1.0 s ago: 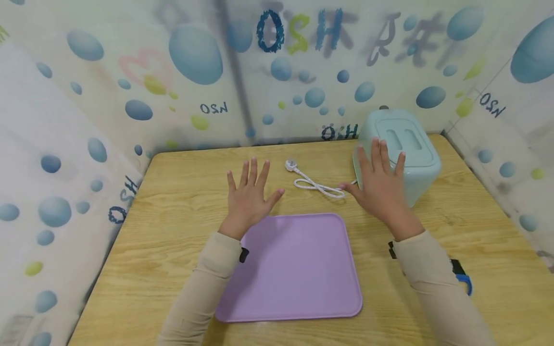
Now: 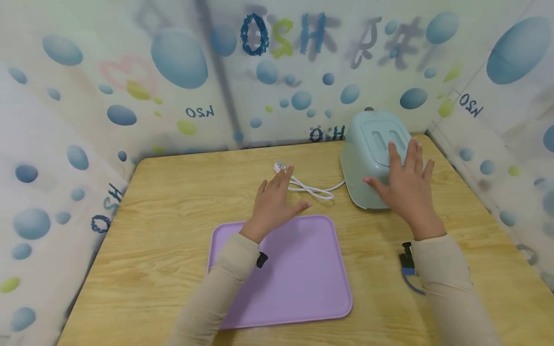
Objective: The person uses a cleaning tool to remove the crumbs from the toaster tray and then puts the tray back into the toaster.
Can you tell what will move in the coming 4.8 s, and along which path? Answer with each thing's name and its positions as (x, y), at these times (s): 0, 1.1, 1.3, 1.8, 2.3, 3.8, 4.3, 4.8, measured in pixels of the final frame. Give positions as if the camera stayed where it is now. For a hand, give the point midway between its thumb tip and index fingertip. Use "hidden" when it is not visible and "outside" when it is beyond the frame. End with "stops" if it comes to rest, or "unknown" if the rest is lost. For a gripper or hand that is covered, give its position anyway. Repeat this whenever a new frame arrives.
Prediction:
left hand: (297, 185) (338, 193) (339, 192) (347, 191) (358, 192) (350, 184) (348, 186) (348, 189)
right hand: (375, 160) (391, 162) (391, 162) (389, 166) (387, 167) (378, 172) (376, 174) (375, 176)

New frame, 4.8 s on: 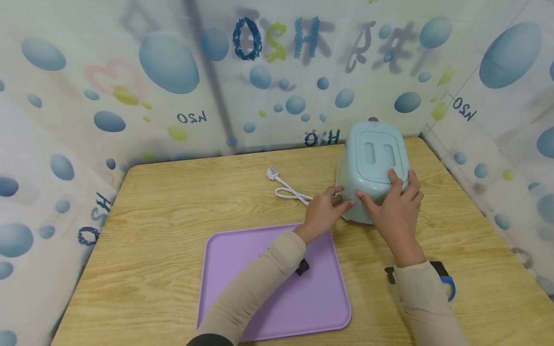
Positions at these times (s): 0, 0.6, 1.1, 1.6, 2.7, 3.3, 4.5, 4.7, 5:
left hand: (344, 195) (343, 204) (349, 215) (349, 218) (357, 216) (344, 215) (355, 224) (358, 230) (359, 233)

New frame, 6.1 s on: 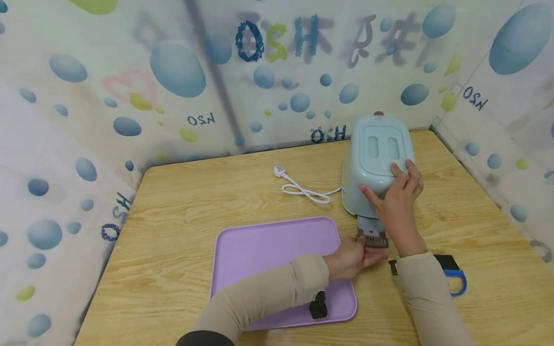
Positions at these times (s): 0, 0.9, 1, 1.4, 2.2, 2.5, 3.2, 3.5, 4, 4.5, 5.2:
metal crumb tray: (372, 232) (369, 236) (369, 236) (370, 238) (370, 242) (370, 242) (368, 245) (364, 247) (358, 250) (351, 249) (330, 241)
left hand: (366, 241) (362, 249) (362, 250) (363, 254) (362, 261) (362, 262) (357, 267) (354, 270) (347, 276) (338, 275) (315, 265)

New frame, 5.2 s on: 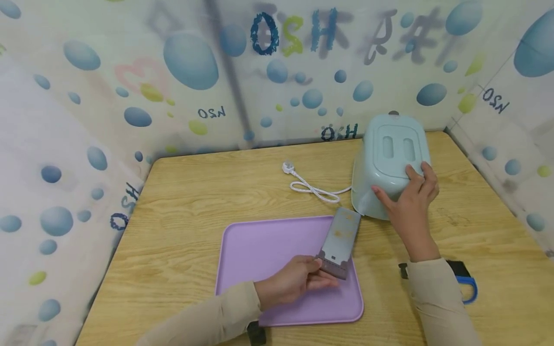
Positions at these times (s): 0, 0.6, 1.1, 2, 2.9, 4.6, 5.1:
metal crumb tray: (339, 241) (325, 236) (317, 235) (302, 238) (294, 239) (291, 246) (289, 249)
left hand: (323, 265) (306, 258) (293, 256) (272, 254) (263, 259) (254, 266) (253, 268)
right hand: (387, 179) (387, 179) (388, 179) (393, 179) (424, 208) unknown

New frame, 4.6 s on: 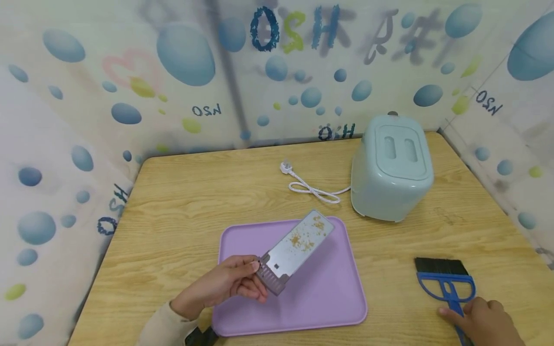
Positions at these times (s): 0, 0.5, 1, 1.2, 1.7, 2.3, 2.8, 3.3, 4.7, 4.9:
metal crumb tray: (296, 250) (294, 252) (291, 254) (292, 255) (292, 257) (292, 259) (288, 261) (284, 265) (274, 272) (274, 272)
blue hand brush with black bristles: hidden hidden (443, 277) (447, 275) (450, 272) (458, 271) (444, 253) (418, 245) (344, 239) (334, 239)
left hand: (258, 271) (257, 274) (258, 274) (257, 275) (255, 277) (253, 280) (250, 281) (244, 280) (233, 281) (233, 280)

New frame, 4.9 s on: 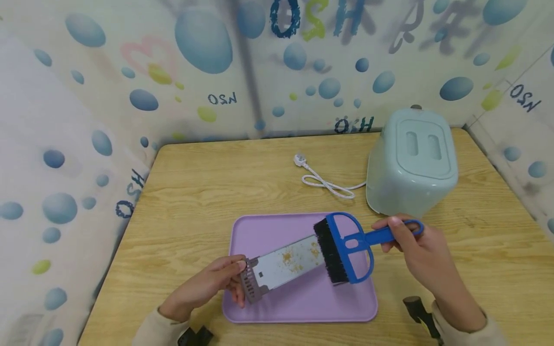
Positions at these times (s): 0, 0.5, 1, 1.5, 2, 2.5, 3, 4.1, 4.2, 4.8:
blue hand brush with black bristles: (357, 243) (334, 250) (315, 254) (302, 257) (296, 259) (307, 258) (322, 255) (335, 255) (337, 255) (342, 250)
right hand: (378, 224) (353, 226) (332, 228) (316, 233) (309, 236) (321, 236) (334, 235) (344, 240) (344, 240) (352, 233)

